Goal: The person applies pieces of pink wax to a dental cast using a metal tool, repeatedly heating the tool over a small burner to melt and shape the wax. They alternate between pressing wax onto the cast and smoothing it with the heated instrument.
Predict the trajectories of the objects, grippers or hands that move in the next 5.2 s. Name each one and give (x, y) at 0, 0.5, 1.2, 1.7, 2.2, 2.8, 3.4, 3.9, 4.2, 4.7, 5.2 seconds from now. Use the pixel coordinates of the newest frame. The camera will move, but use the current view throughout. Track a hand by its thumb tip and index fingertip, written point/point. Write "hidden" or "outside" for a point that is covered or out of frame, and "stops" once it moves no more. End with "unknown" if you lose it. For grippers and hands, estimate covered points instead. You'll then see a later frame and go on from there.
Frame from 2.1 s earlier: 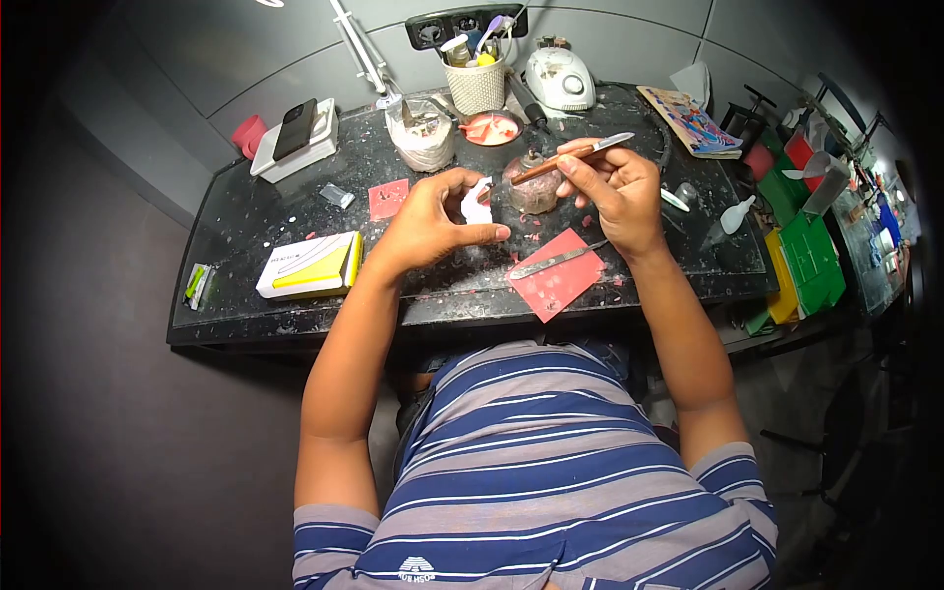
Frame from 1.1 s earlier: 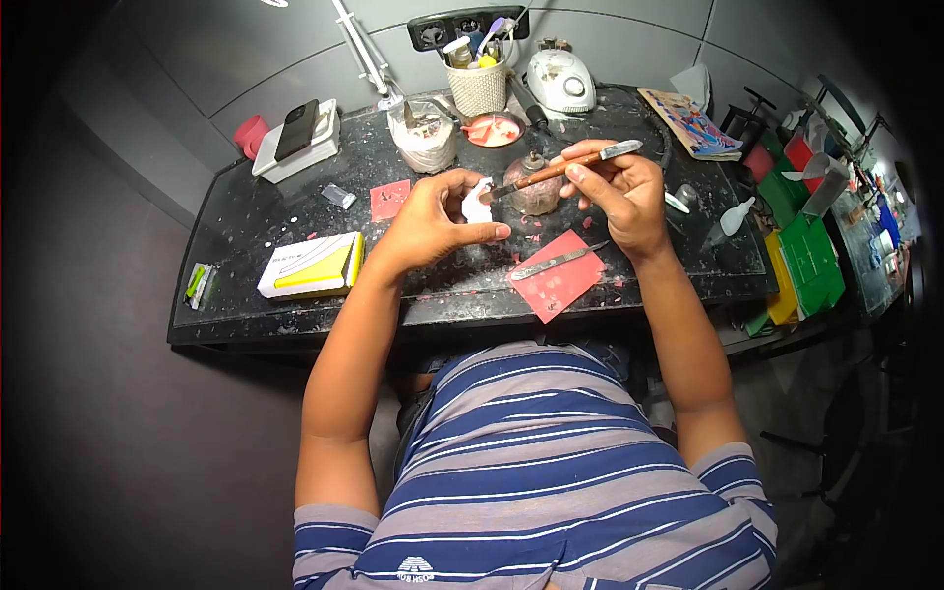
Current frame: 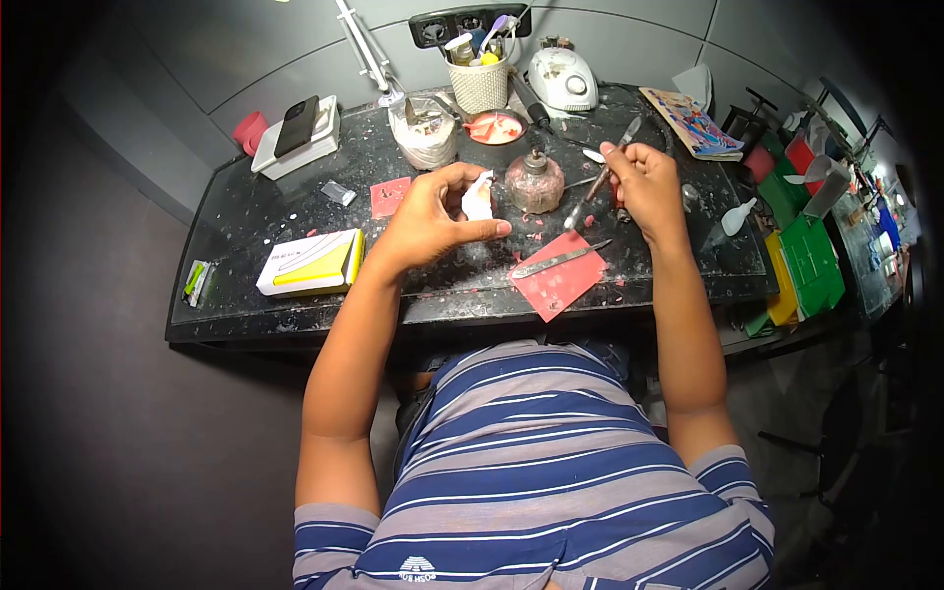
white dental cast with pink wax: (478, 199) (480, 199) (464, 206) (466, 216) (464, 219) (465, 219) (467, 216) (467, 212) (470, 212) stops
flat steel wax carver: (561, 260) (558, 260) (653, 152) (581, 225) (544, 260) (542, 260) (544, 263) (545, 266) (545, 264) (574, 229) (558, 251)
left hand: (501, 234)/(495, 185) (494, 228)/(507, 183) (453, 230)/(498, 209) (484, 250)/(498, 219) (486, 249)/(497, 225) (488, 247)/(496, 223) (489, 244)/(495, 221) (491, 246)/(496, 219) stops
right hand: (606, 146)/(608, 161) (595, 237)/(592, 235) (624, 190)/(624, 182) (539, 215)/(536, 206) (507, 249)/(501, 231) (505, 248)/(498, 230) unknown

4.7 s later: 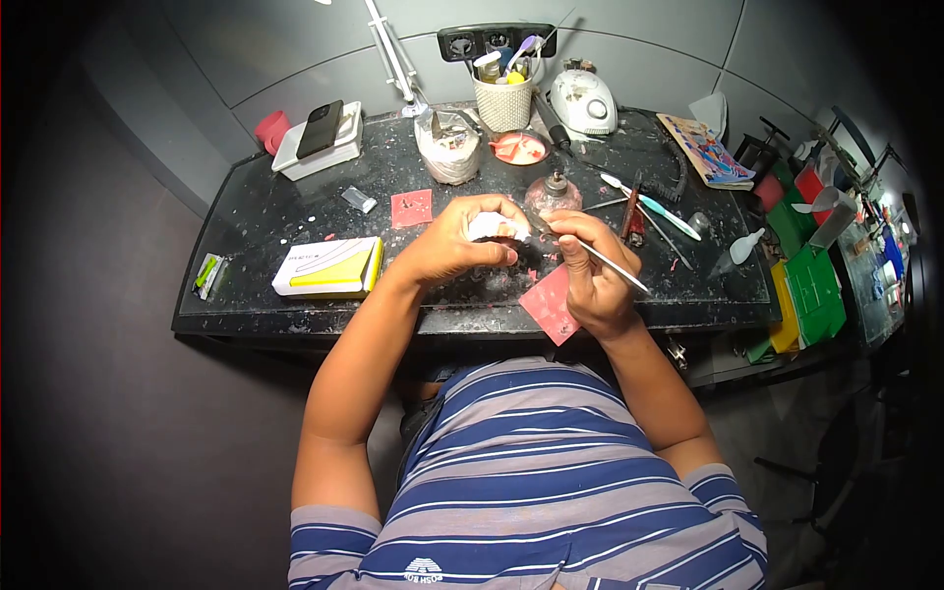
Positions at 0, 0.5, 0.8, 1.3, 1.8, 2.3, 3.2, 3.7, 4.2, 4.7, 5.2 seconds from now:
white dental cast with pink wax: (497, 227) (497, 234) (499, 235) (499, 235) (497, 234) (499, 237) (483, 208) (483, 211) (465, 214) (456, 204) (457, 204)
flat steel wax carver: (592, 252) (575, 273) (585, 258) (590, 259) (569, 277) (569, 285) (586, 269) stops
left hand: (516, 264)/(523, 236) (515, 270)/(521, 242) (514, 268)/(522, 245) (517, 270)/(523, 242) (519, 269)/(524, 243) (519, 269)/(526, 246) (499, 209)/(508, 216) (497, 208)/(509, 217) (469, 174)/(500, 199) (431, 153)/(492, 187) (430, 154)/(491, 188)
right hand: (554, 239)/(553, 230) (535, 256)/(533, 241) (547, 245)/(544, 230) (550, 246)/(543, 237) (534, 262)/(529, 244) (542, 266)/(533, 245) (719, 544)/(708, 509) outside outside/(743, 586) outside/(742, 589) outside/(737, 579)

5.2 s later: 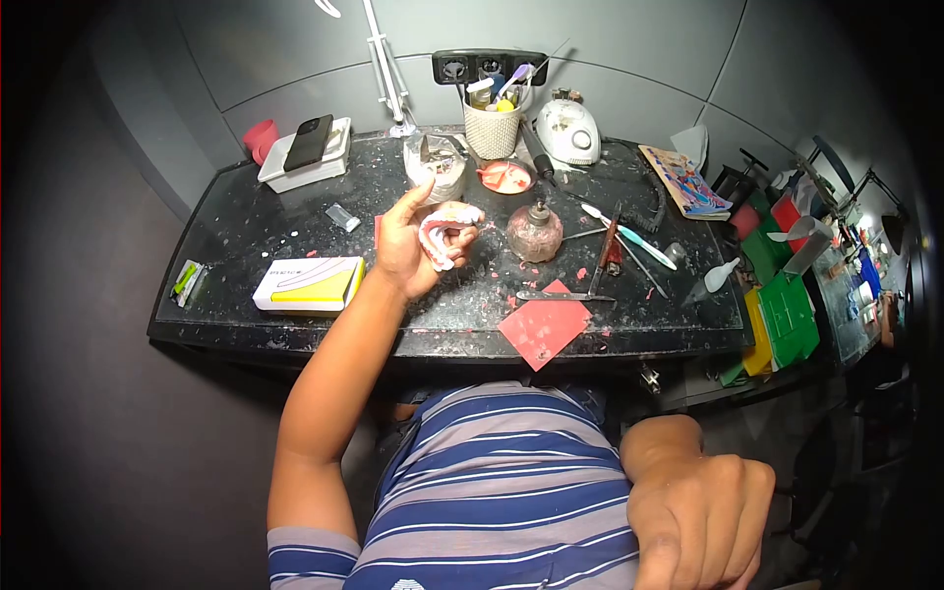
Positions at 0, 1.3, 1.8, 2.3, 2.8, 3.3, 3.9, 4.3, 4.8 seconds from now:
right hand: outside/(723, 582) outside/(739, 568) outside/(743, 563) outside/(748, 567) (762, 568)/(766, 550) (775, 554)/(783, 554) (612, 532)/(626, 500) (753, 571)/(735, 574) (749, 556)/(740, 539)

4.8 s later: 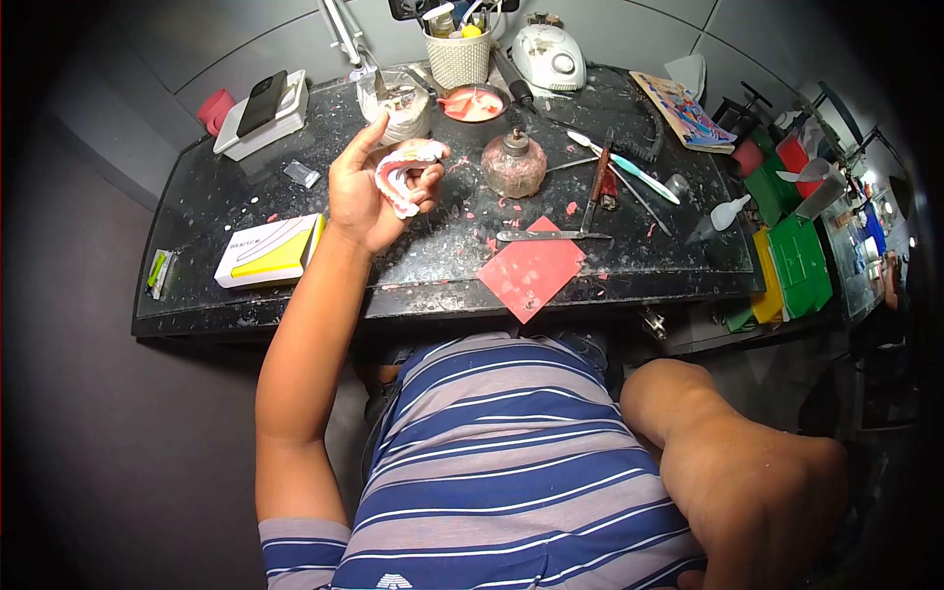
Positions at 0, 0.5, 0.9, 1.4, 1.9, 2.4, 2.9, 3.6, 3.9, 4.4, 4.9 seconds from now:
white dental cast with pink wax: (403, 170) (402, 170) (402, 170) (402, 170) (402, 170) (404, 170) (405, 169) (423, 163) (451, 203) (473, 212) (461, 207)
flat steel wax carver: (552, 236) (552, 236) (552, 236) (552, 236) (552, 236) (552, 236) (552, 236) (552, 243) (609, 181) (571, 234) (527, 286)
right hand: (759, 556)/(752, 535) (809, 536)/(790, 537) (822, 534)/(806, 549) (821, 529)/(816, 536) (825, 526)/(811, 554) (703, 544)/(667, 580) (649, 585)/(622, 577) (612, 257)/(611, 243) (598, 215)/(600, 203) (534, 216)/(532, 210) (498, 251)/(493, 227)

